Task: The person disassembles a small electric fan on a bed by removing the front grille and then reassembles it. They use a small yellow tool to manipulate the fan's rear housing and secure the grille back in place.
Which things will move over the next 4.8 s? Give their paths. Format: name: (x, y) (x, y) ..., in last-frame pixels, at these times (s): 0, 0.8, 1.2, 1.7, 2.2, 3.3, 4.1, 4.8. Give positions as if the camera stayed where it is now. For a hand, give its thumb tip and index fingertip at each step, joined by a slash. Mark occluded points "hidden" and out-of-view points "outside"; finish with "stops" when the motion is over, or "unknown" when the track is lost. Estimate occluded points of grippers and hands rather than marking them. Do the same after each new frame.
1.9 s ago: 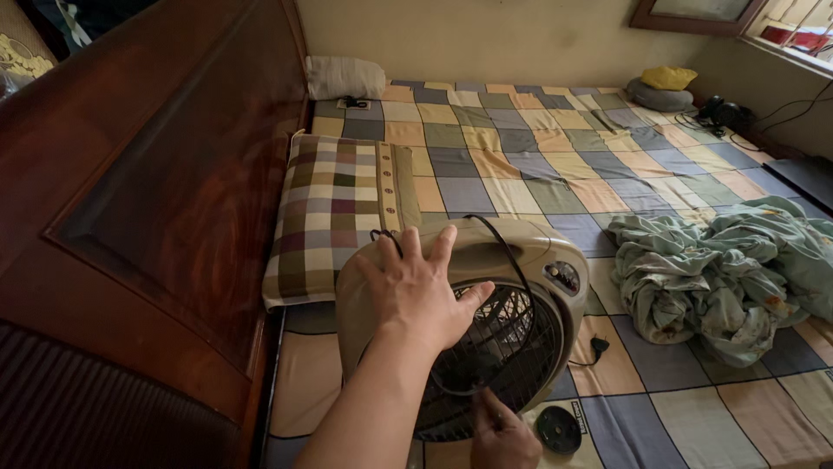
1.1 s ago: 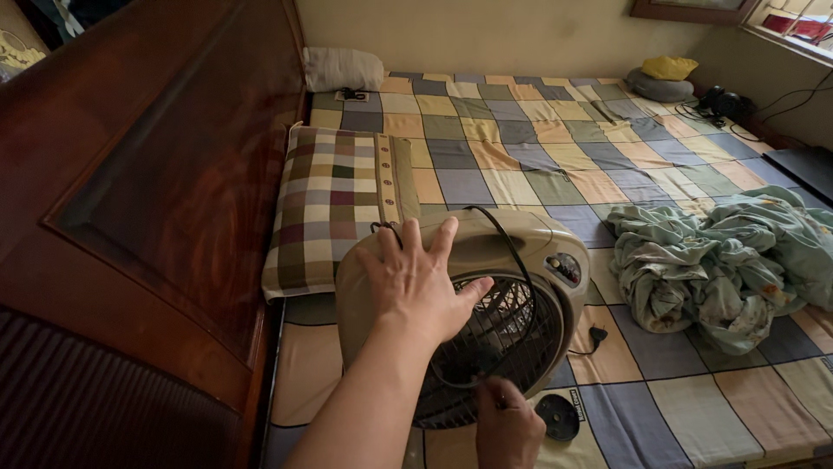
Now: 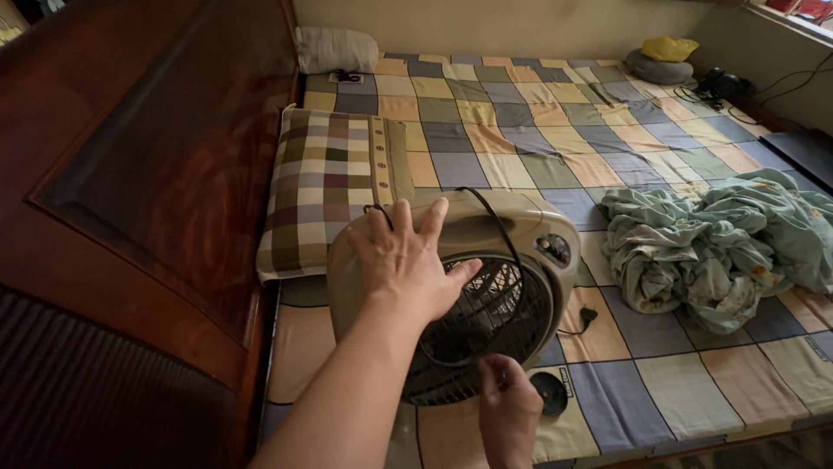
yellow-handled screwdriver: hidden (527, 432) (541, 440) (565, 445) (586, 464) (565, 463) hidden hidden
left hand: (477, 269)/(437, 199) (497, 254)/(437, 190) (504, 250)/(424, 200) (521, 247)/(464, 190) (541, 251)/(460, 197) (554, 252)/(494, 201) (561, 262)/(534, 216) (565, 250)/(531, 211)
right hand: (483, 367)/(487, 363) (532, 353)/(523, 354) (547, 357)/(538, 359) (570, 363)/(560, 367) (585, 382)/(578, 388) (552, 389)/(548, 397) (541, 396)/(544, 402) (542, 396)/(551, 400)

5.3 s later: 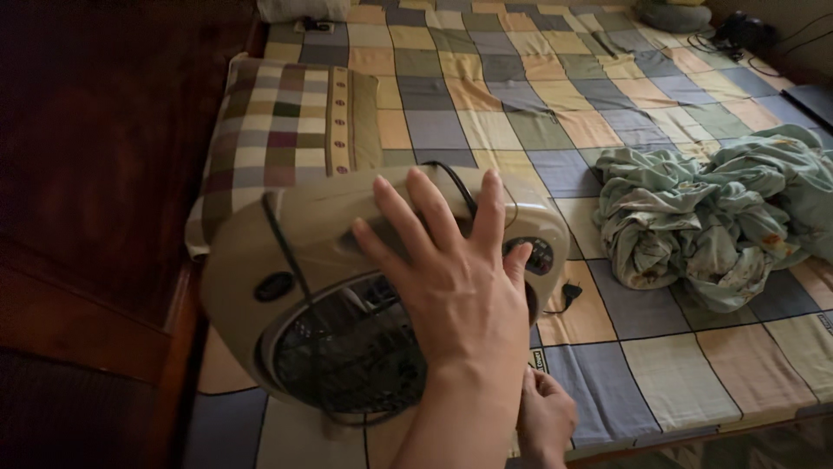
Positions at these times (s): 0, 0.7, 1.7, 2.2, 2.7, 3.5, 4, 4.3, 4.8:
beige box fan: (380, 289) (375, 302) (370, 274) (368, 270) (364, 263) (368, 266) (365, 272) (365, 273) (380, 282)
round black fan grille: (384, 345) (384, 345) (407, 324) (408, 324) (412, 314) (415, 312) (410, 327) stops
yellow-handled screwdriver: hidden hidden (414, 452) (408, 457) (395, 454) hidden hidden hidden hidden
black power cord with plug: (299, 280) (299, 280) (440, 201) (379, 165) (365, 126) (352, 119) (335, 125) (320, 120) (271, 111)
left hand: (524, 241)/(487, 163) (493, 286)/(461, 184) (366, 248)/(395, 157) (427, 248)/(392, 145) (376, 265)/(395, 155) (386, 239)/(393, 154) (368, 256)/(391, 166) (368, 250)/(392, 169) (302, 170)/(321, 181)
right hand: (526, 367)/(521, 374) (439, 353)/(449, 341) (394, 337)/(442, 340) (389, 336)/(459, 335) (371, 340)/(458, 335) (387, 351)/(457, 345) (472, 169)/(480, 157) (444, 171)/(455, 162) (449, 190)/(462, 175)

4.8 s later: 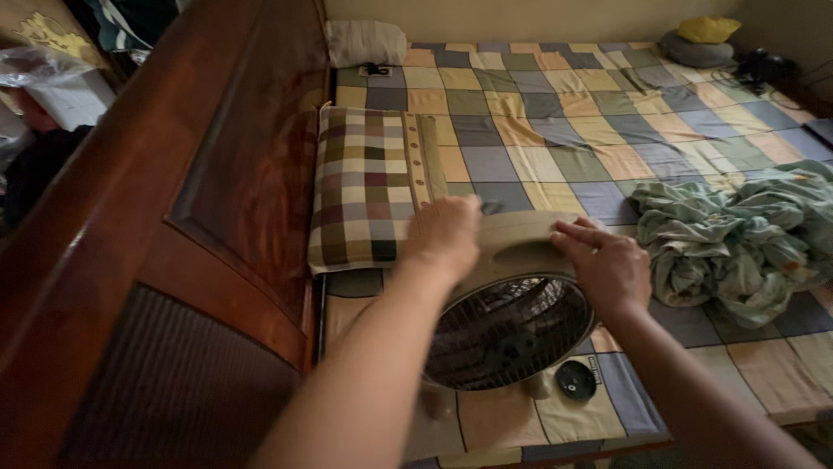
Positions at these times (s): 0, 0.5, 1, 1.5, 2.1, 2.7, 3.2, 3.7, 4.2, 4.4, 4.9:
beige box fan: (505, 300) (500, 300) (500, 303) (500, 300) (508, 302) (524, 304) (524, 299) (523, 294) (510, 292) stops
yellow-handled screwdriver: hidden hidden hidden hidden hidden hidden hidden (538, 408) (522, 409) (525, 408) (523, 415)
black power cord with plug: (487, 206) (429, 188) (382, 245) (391, 310) stops
left hand: (463, 226)/(470, 231) (385, 180)/(388, 198) (395, 249)/(382, 251) (387, 189)/(376, 218) (549, 240)/(511, 207) (536, 264)/(508, 212) (537, 248)/(503, 201) (533, 245)/(498, 202) (528, 250)/(494, 202) stops
right hand: (558, 238)/(563, 227) (560, 237)/(569, 223) (560, 240)/(569, 227) (561, 239)/(569, 223) (565, 238)/(573, 223) (564, 233)/(567, 220) (572, 235)/(572, 208) (515, 319)/(520, 350) (507, 315)/(532, 352) (508, 314)/(522, 347) (512, 322)/(546, 349)

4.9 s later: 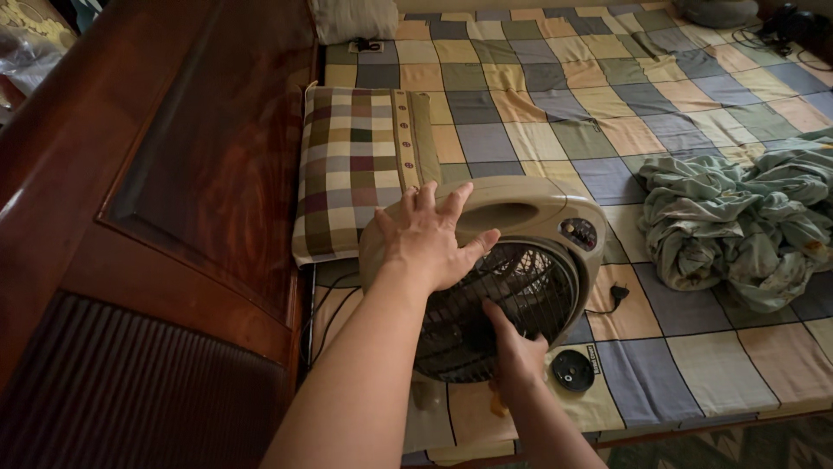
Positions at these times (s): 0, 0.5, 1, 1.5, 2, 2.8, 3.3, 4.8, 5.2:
beige box fan: (482, 278) (482, 281) (479, 285) (481, 285) (489, 289) (489, 294) (489, 299) (465, 305) (465, 305)
round black fan grille: (484, 317) (497, 323) (536, 333) (579, 336) (660, 355) (763, 325) outside outside outside
yellow-handled screwdriver: (498, 401) (513, 416) (563, 439) (610, 449) outside outside outside outside outside
left hand: (497, 235)/(463, 182) (499, 238)/(465, 185) (499, 244)/(465, 190) (523, 249)/(481, 190) (533, 248)/(503, 226) (569, 282)/(543, 226) (603, 275)/(556, 243) outside outside
right hand: (488, 307)/(528, 333) (498, 316)/(541, 343) (541, 323)/(572, 353) (589, 329)/(638, 370) (671, 348)/(706, 397) (778, 321)/(829, 379) outside outside outside

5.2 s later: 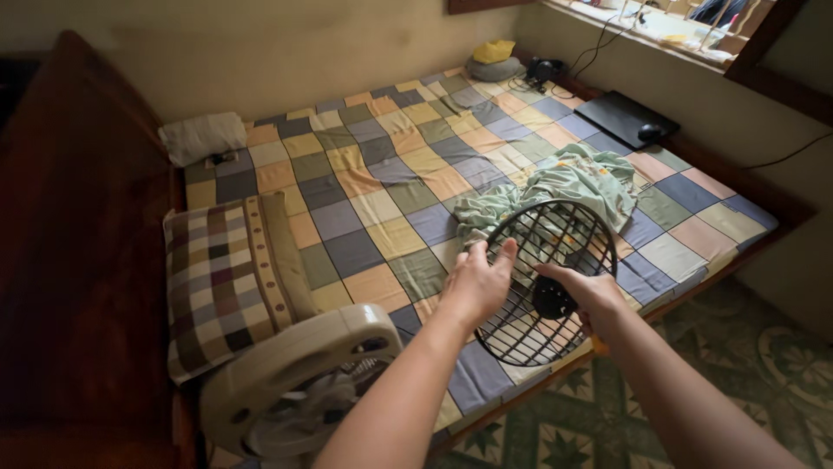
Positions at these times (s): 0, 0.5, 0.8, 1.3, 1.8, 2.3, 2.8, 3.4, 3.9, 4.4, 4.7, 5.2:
round black fan grille: (544, 283) (549, 286) (545, 298) (511, 321) (508, 337) (520, 330) (519, 334) (510, 334) stops
yellow-handled screwdriver: (599, 343) (602, 337) hidden hidden hidden hidden hidden hidden (586, 322) (583, 300) (567, 290) (506, 269)
left hand: (512, 241)/(478, 240) (519, 233)/(492, 240) (516, 244)/(494, 259) (480, 266)/(463, 285) (484, 282)/(460, 293) (488, 282)/(467, 290) (490, 290)/(467, 296) (491, 272)/(473, 284) (488, 233)/(474, 252) (461, 206)/(468, 231) (424, 192)/(432, 217) (353, 173)/(366, 207)
right hand: (542, 269)/(566, 301) (546, 269)/(570, 294) (539, 278)/(557, 286) (504, 301)/(554, 305) (496, 313)/(542, 322) (503, 308)/(543, 319) (499, 311)/(537, 321) (530, 309)/(534, 318) (543, 276)/(550, 285) (539, 253)/(541, 265) (514, 245)/(517, 257) (450, 228)/(452, 237)

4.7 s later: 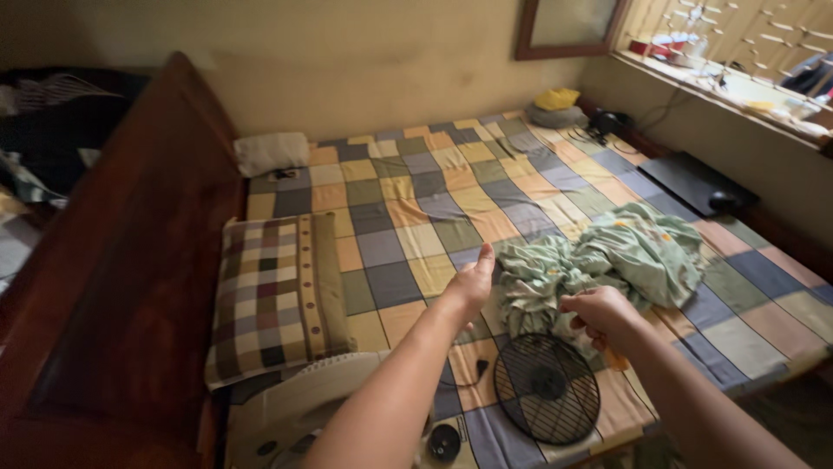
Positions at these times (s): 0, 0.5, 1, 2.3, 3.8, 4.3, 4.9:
beige box fan: (312, 417) (312, 417) (312, 417) (312, 417) (346, 424) (334, 442) (339, 437)
yellow-handled screwdriver: (617, 357) (556, 327) (521, 336) hidden hidden hidden hidden
left hand: (487, 243)/(487, 265) (428, 222)/(428, 249) (378, 255)/(382, 275) (293, 324)/(306, 343) (280, 368)/(271, 381) (250, 410)/(213, 404) (260, 394)/(204, 425)
right hand: (565, 302)/(566, 314) (503, 278)/(504, 286) (461, 293)/(465, 301) (376, 376)/(369, 326) (327, 423)/(335, 375) (289, 459)/(315, 394) (298, 459)/(326, 390)

